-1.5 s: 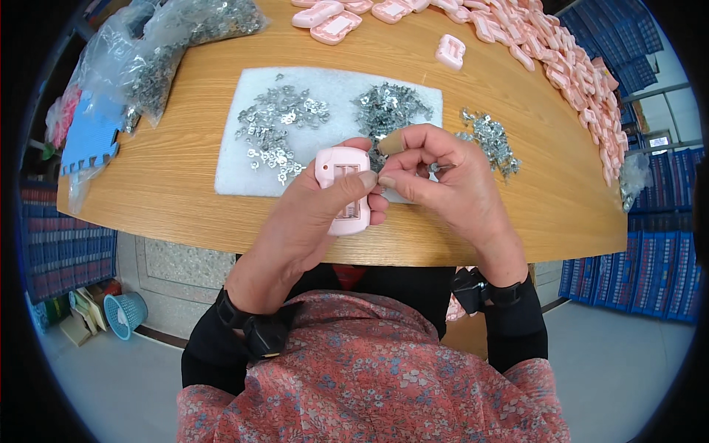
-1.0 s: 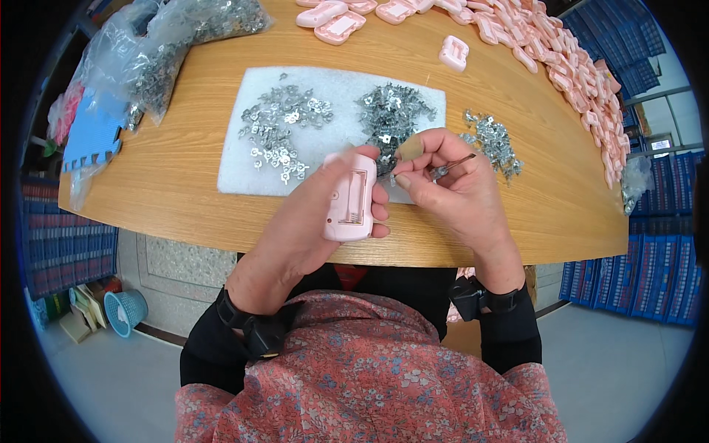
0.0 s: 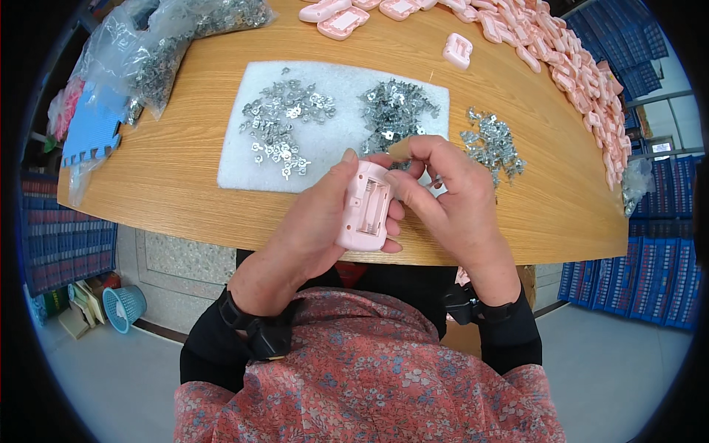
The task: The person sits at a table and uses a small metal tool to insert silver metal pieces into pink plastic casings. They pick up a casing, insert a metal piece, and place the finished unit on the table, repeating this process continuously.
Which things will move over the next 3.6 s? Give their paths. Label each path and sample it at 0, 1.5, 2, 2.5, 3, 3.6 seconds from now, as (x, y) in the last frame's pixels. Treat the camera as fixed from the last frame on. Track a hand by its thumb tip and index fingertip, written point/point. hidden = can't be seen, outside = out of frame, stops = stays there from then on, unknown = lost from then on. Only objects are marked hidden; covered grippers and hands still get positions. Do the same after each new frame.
pink plastic casing: (367, 207) (346, 203) (345, 205) (352, 223) (335, 263) (293, 249)
small screwdriver: (436, 183) (434, 212) (436, 204) (445, 191) (377, 168) (334, 144)
left hand: (345, 153)/(393, 170) (352, 170)/(384, 183) (356, 174)/(390, 181) (363, 196)/(393, 208) (333, 233)/(357, 211) (287, 229)/(309, 196)
right hand: (393, 179)/(400, 158) (396, 203)/(399, 184) (394, 196)/(403, 175) (396, 200)/(403, 195) (354, 174)/(354, 156) (328, 160)/(328, 145)

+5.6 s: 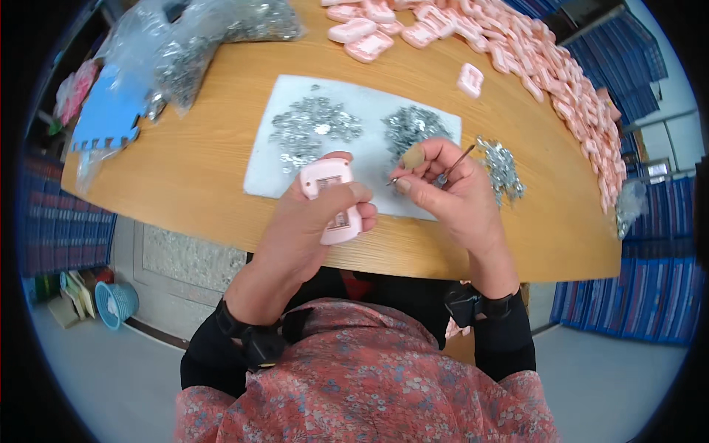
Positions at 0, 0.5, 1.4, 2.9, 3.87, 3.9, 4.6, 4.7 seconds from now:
pink plastic casing: (331, 200) (342, 222) (341, 223) (399, 224) (401, 239) (401, 239) (407, 242) (409, 244)
small screwdriver: (452, 167) hidden hidden (479, 243) (436, 239) (429, 243) (466, 214) (466, 217)
small silver metal piece: (390, 182) (526, 212) hidden hidden hidden hidden hidden hidden
left hand: (359, 187)/(348, 160) (366, 214)/(357, 183) (360, 215)/(351, 182) (427, 224)/(425, 199) (400, 189)/(429, 212) (402, 189)/(429, 213) (414, 231)/(419, 207) (420, 235)/(421, 207)
right hand: (404, 184)/(405, 162) (531, 217)/(533, 211) (530, 223)/(533, 212) (441, 233)/(454, 223) (428, 230)/(434, 210) (427, 229)/(432, 211) (431, 223)/(431, 204) (432, 225)/(434, 209)

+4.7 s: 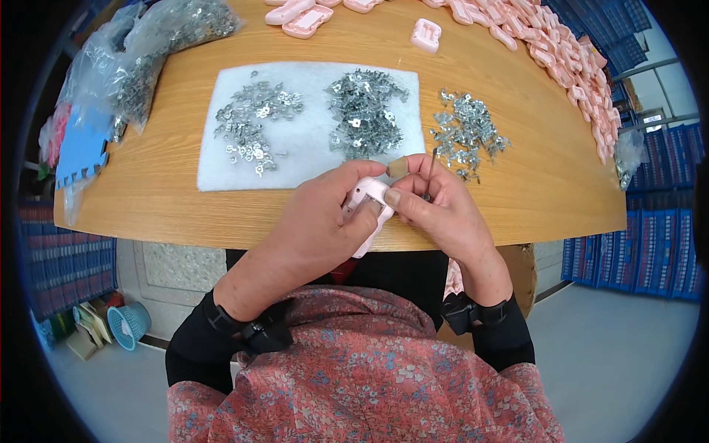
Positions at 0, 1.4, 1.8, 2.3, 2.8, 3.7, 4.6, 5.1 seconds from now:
pink plastic casing: (369, 216) (370, 228) (388, 225) (384, 216) (387, 213) (389, 218) hidden hidden
small screwdriver: (430, 178) (448, 202) (453, 202) (448, 234) (444, 239) (456, 213) hidden hidden
left hand: (377, 205)/(377, 174) (375, 186)/(414, 212) (392, 216)/(396, 205) (387, 201)/(392, 193) (394, 204)/(393, 196) (388, 196)/(396, 195) (383, 188)/(389, 188) (312, 30)/(301, 22)
right hand: (390, 192)/(394, 175) (408, 211)/(399, 190) (415, 221)/(413, 201) (419, 221)/(420, 201) (419, 235)/(410, 201) (416, 213)/(410, 201) (521, 283)/(520, 278) (513, 253)/(512, 248)

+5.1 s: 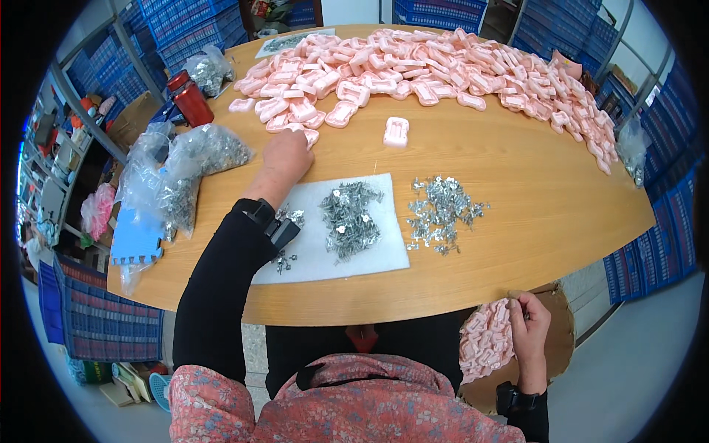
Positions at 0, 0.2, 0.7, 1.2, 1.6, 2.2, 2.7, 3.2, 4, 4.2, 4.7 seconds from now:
pink plastic casing: (305, 137) (313, 125) (387, 234) (381, 307) (378, 302) (381, 298) (381, 298) (382, 296) (386, 262) (380, 264) (381, 265)
small screwdriver: hidden hidden hidden (501, 240) (488, 206) (495, 221) (486, 219) (474, 233) (447, 261) (448, 258) (443, 261)
small silver metal piece: hidden hidden hidden hidden hidden hidden hidden (466, 221) (415, 275) (412, 266) (408, 261)
left hand: (308, 150)/(300, 144) (313, 136)/(310, 142) (367, 223)/(388, 229) (387, 285)/(410, 280) (375, 273)/(399, 280) (385, 284)/(404, 277) (385, 283)/(403, 276) (388, 282)/(404, 275) (407, 274)/(409, 244) (402, 266)/(400, 238) (403, 266)/(402, 238)
right hand: (513, 303)/(512, 298) (515, 300)/(513, 294) (428, 247)/(428, 226) (472, 246)/(474, 235) (486, 217)/(489, 212) (484, 235)/(487, 234) (479, 227)/(483, 225) (470, 226)/(477, 227) (422, 271)/(426, 268) (420, 268)/(425, 267) (417, 270)/(420, 270)

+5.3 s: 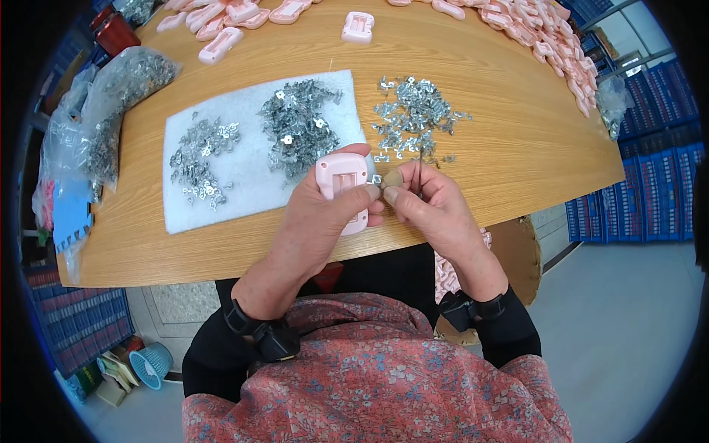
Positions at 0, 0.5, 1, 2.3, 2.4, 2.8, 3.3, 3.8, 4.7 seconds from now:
pink plastic casing: (343, 193) (353, 199) (362, 216) (333, 204) (328, 203) (326, 205) (394, 200) (297, 249) (217, 242)
small screwdriver: (420, 181) (426, 176) (390, 194) (429, 194) (414, 205) (373, 258) (366, 232) (357, 204) (245, 219)
small silver metal piece: (377, 181) (390, 186) (373, 195) hidden hidden hidden hidden hidden hidden
left hand: (374, 188)/(366, 155) (373, 182)/(375, 162) (346, 176)/(386, 188) (341, 179)/(368, 176) (334, 172)/(365, 177) (333, 172)/(354, 171) (352, 219)/(352, 163) (294, 245)/(320, 229) (184, 212)/(226, 195)
right hand: (391, 192)/(385, 187) (398, 188)/(394, 188) (388, 200)/(390, 187) (397, 188)/(395, 170) (384, 193)/(381, 177) (352, 231)/(357, 204) (411, 229)/(418, 198) (319, 212)/(325, 192) (238, 225)/(229, 207)

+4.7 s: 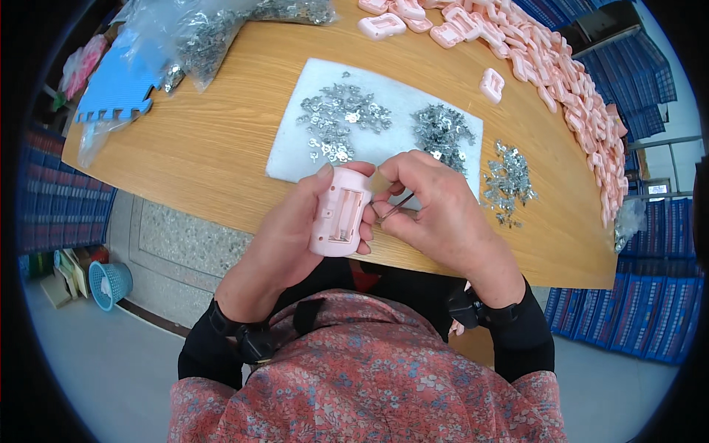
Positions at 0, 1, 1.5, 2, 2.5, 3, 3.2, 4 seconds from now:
pink plastic casing: (341, 212) (373, 217) (391, 227) (394, 226) (400, 225) (406, 219) (413, 217) (411, 225)
small screwdriver: (398, 206) (504, 225) (467, 230) (444, 233) (434, 246) (480, 204) (487, 193) (469, 230)
small silver metal piece: (371, 203) (459, 217) (422, 212) (419, 210) (427, 206) (434, 202) (438, 203) hidden
left hand: (323, 164)/(370, 171) (371, 171)/(401, 172) (372, 175)/(422, 192) (385, 176)/(422, 193) (395, 176)/(427, 192) (397, 170)/(432, 186) (405, 170)/(437, 185) (410, 177)/(436, 195)
right hand: (382, 207)/(388, 188) (464, 219)/(476, 210) (429, 216)/(444, 204) (428, 215)/(441, 204) (429, 225)/(437, 211) (442, 209)/(446, 201) (446, 204)/(451, 194) (446, 226)/(459, 208)

